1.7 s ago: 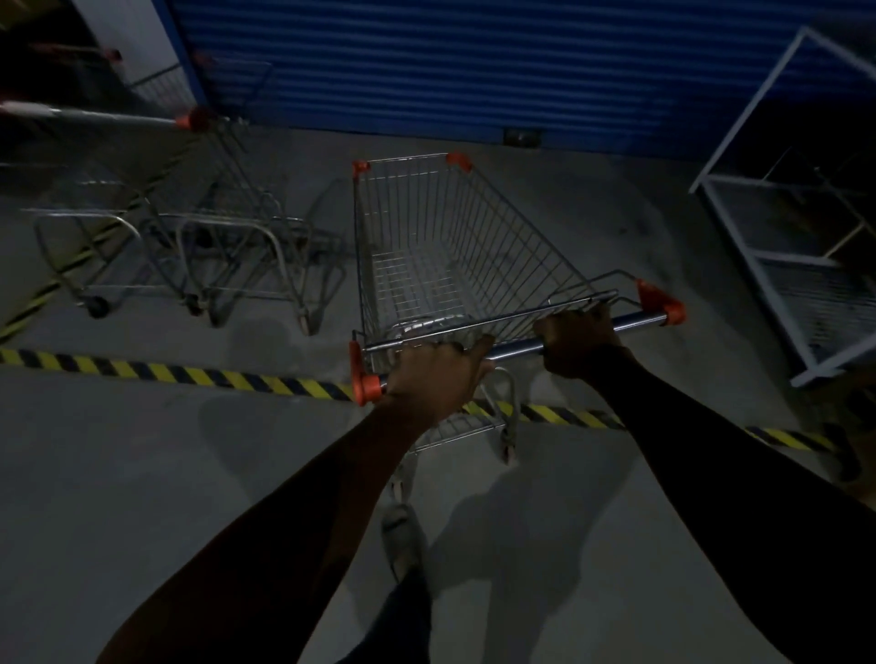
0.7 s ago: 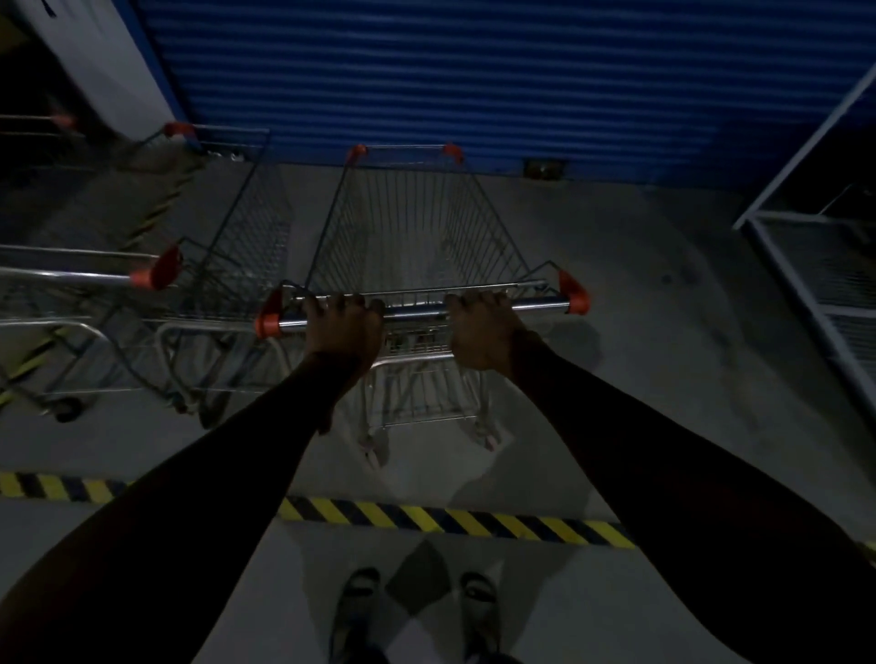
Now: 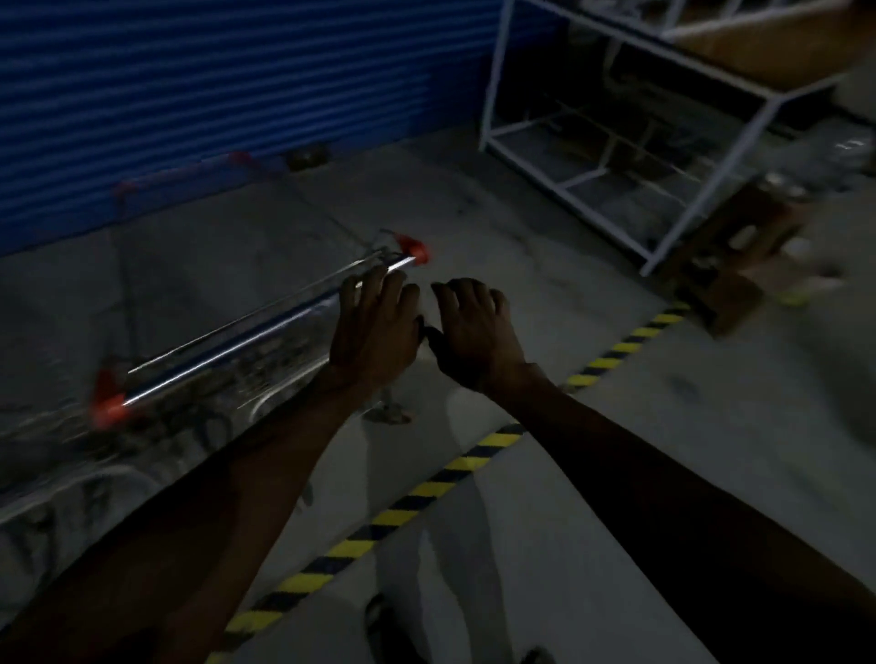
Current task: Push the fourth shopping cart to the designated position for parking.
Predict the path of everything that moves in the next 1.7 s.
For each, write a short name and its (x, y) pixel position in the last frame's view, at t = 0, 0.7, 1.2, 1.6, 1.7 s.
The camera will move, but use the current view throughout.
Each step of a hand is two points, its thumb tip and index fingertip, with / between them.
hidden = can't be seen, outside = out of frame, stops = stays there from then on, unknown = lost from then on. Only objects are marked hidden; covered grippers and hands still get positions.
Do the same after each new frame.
left hand: (415, 320)/(406, 296) outside outside unknown
right hand: (428, 331)/(442, 292) outside unknown

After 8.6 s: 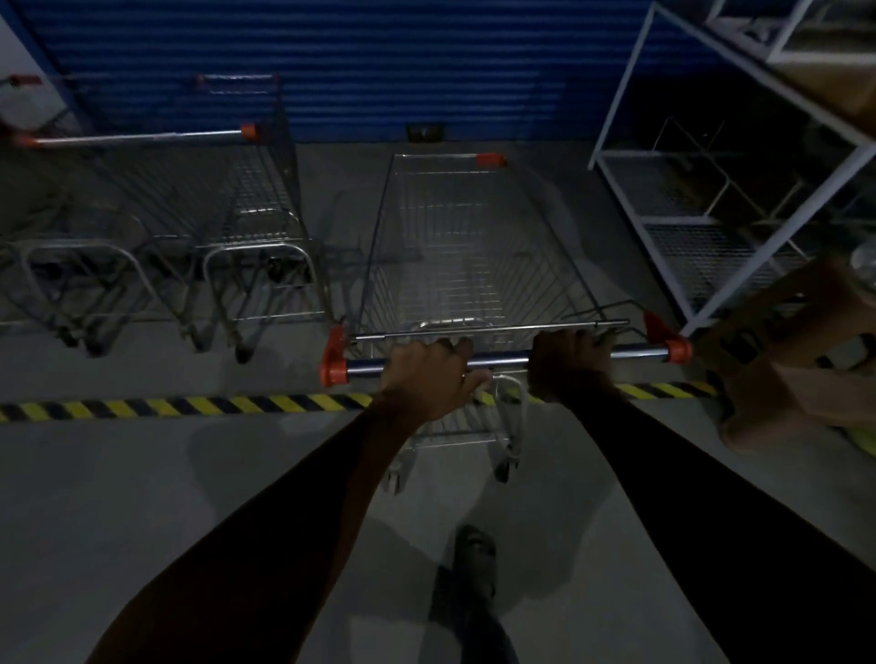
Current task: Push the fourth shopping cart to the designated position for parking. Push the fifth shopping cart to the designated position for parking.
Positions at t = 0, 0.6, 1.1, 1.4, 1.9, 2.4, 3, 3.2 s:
wire shopping cart with red corners: (468, 274) (435, 137) (387, 96) (381, 92) (388, 91) (388, 91) hidden hidden
left hand: (489, 375)/(460, 352) (462, 208)/(446, 198) (381, 155)/(391, 140) (375, 151)/(386, 140) (448, 173)/(459, 153) (682, 379)/(726, 356) outside unknown
right hand: (548, 394)/(556, 391) (505, 214)/(510, 208) (438, 159)/(444, 157) (433, 158)/(441, 156) (453, 179)/(474, 163) (708, 400)/(783, 406) outside unknown

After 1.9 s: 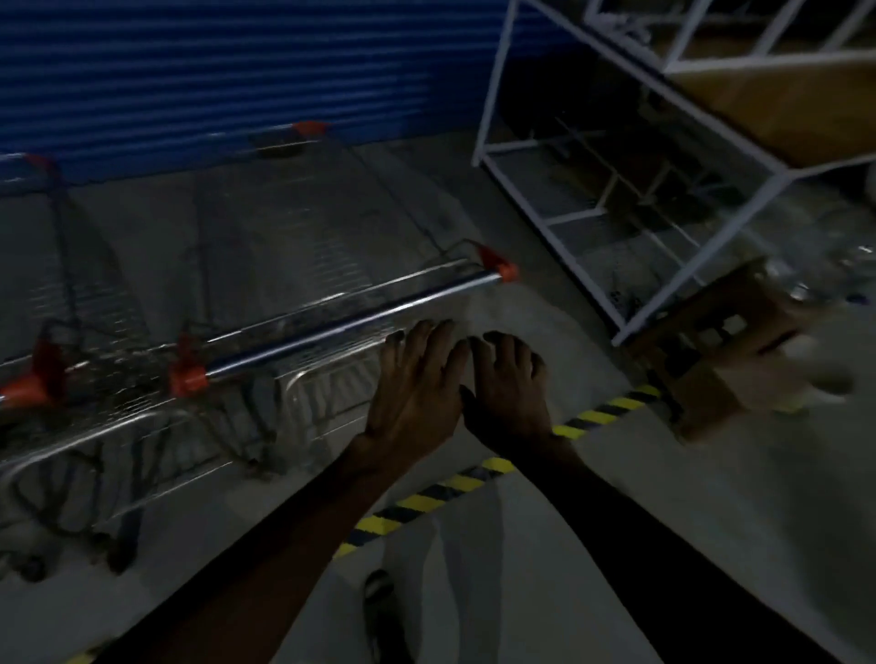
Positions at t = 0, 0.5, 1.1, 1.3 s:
left hand: (452, 386)/(457, 347) outside outside unknown
right hand: (460, 390)/(476, 347) outside unknown

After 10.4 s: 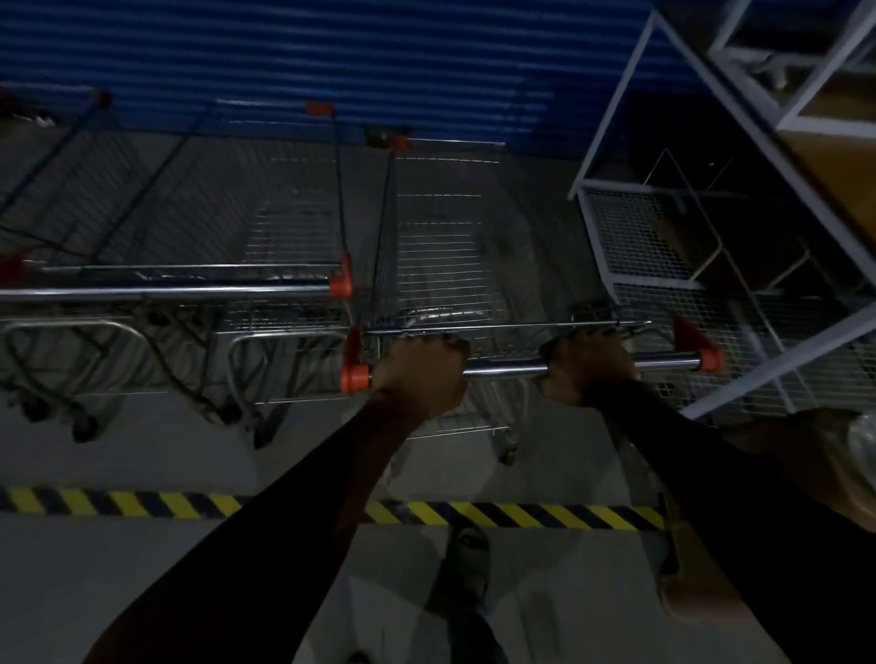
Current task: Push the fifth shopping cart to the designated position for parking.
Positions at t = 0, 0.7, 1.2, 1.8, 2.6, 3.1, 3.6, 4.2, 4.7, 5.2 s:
wire shopping cart with red corners: (468, 281) (477, 237) (481, 235) (481, 232) (498, 252) (489, 254) stops
left hand: (465, 370)/(462, 341) (473, 296)/(464, 273) (466, 292)/(454, 277) (463, 289)/(456, 272) (462, 319)/(462, 302) (468, 325)/(468, 303) (467, 331)/(465, 311) (475, 334)/(472, 299) (466, 301)/(455, 294) (370, 269)/(368, 261)
right hand: (537, 382)/(556, 365) (531, 304)/(543, 298) (528, 299)/(541, 293) (529, 297)/(542, 292) (539, 337)/(553, 327) (544, 337)/(554, 329) (544, 336)/(558, 331) (538, 340)/(542, 319) (506, 300)/(507, 305) (409, 261)/(411, 257)

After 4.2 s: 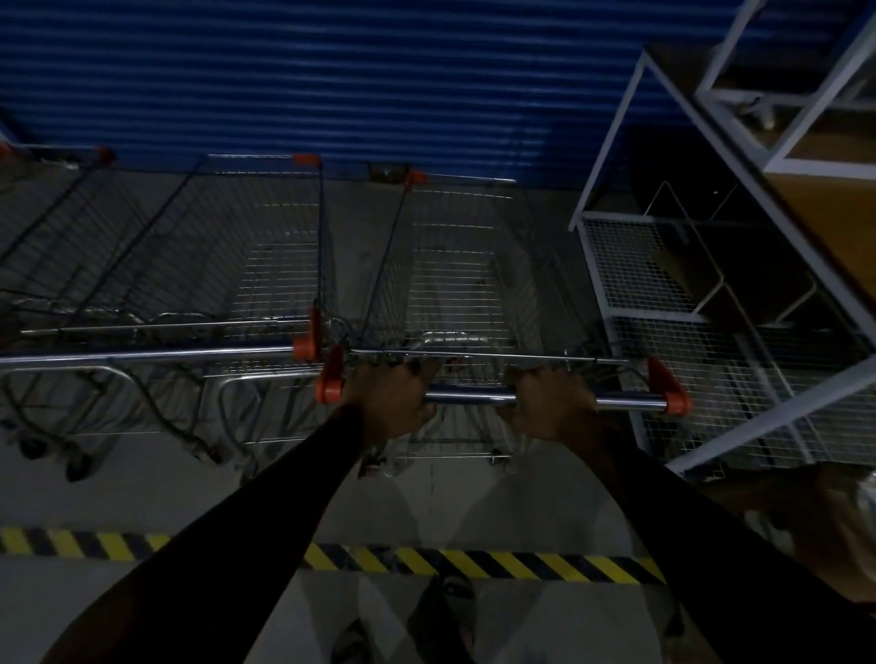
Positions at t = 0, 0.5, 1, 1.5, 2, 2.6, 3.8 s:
wire shopping cart with red corners: (235, 281) (235, 281) (235, 281) (243, 285) (247, 289) (247, 296) (247, 296)
left hand: (431, 402)/(431, 364) (419, 370)/(412, 360) (321, 339)/(320, 330) (163, 364)/(168, 347) (141, 364)/(140, 341) (108, 383)/(117, 350) (100, 380)/(118, 349)
right hand: (498, 408)/(505, 383) (462, 368)/(467, 370) (359, 332)/(365, 325) (180, 348)/(197, 315) (195, 366)/(213, 356) (164, 391)/(188, 378) (162, 388)/(186, 379)

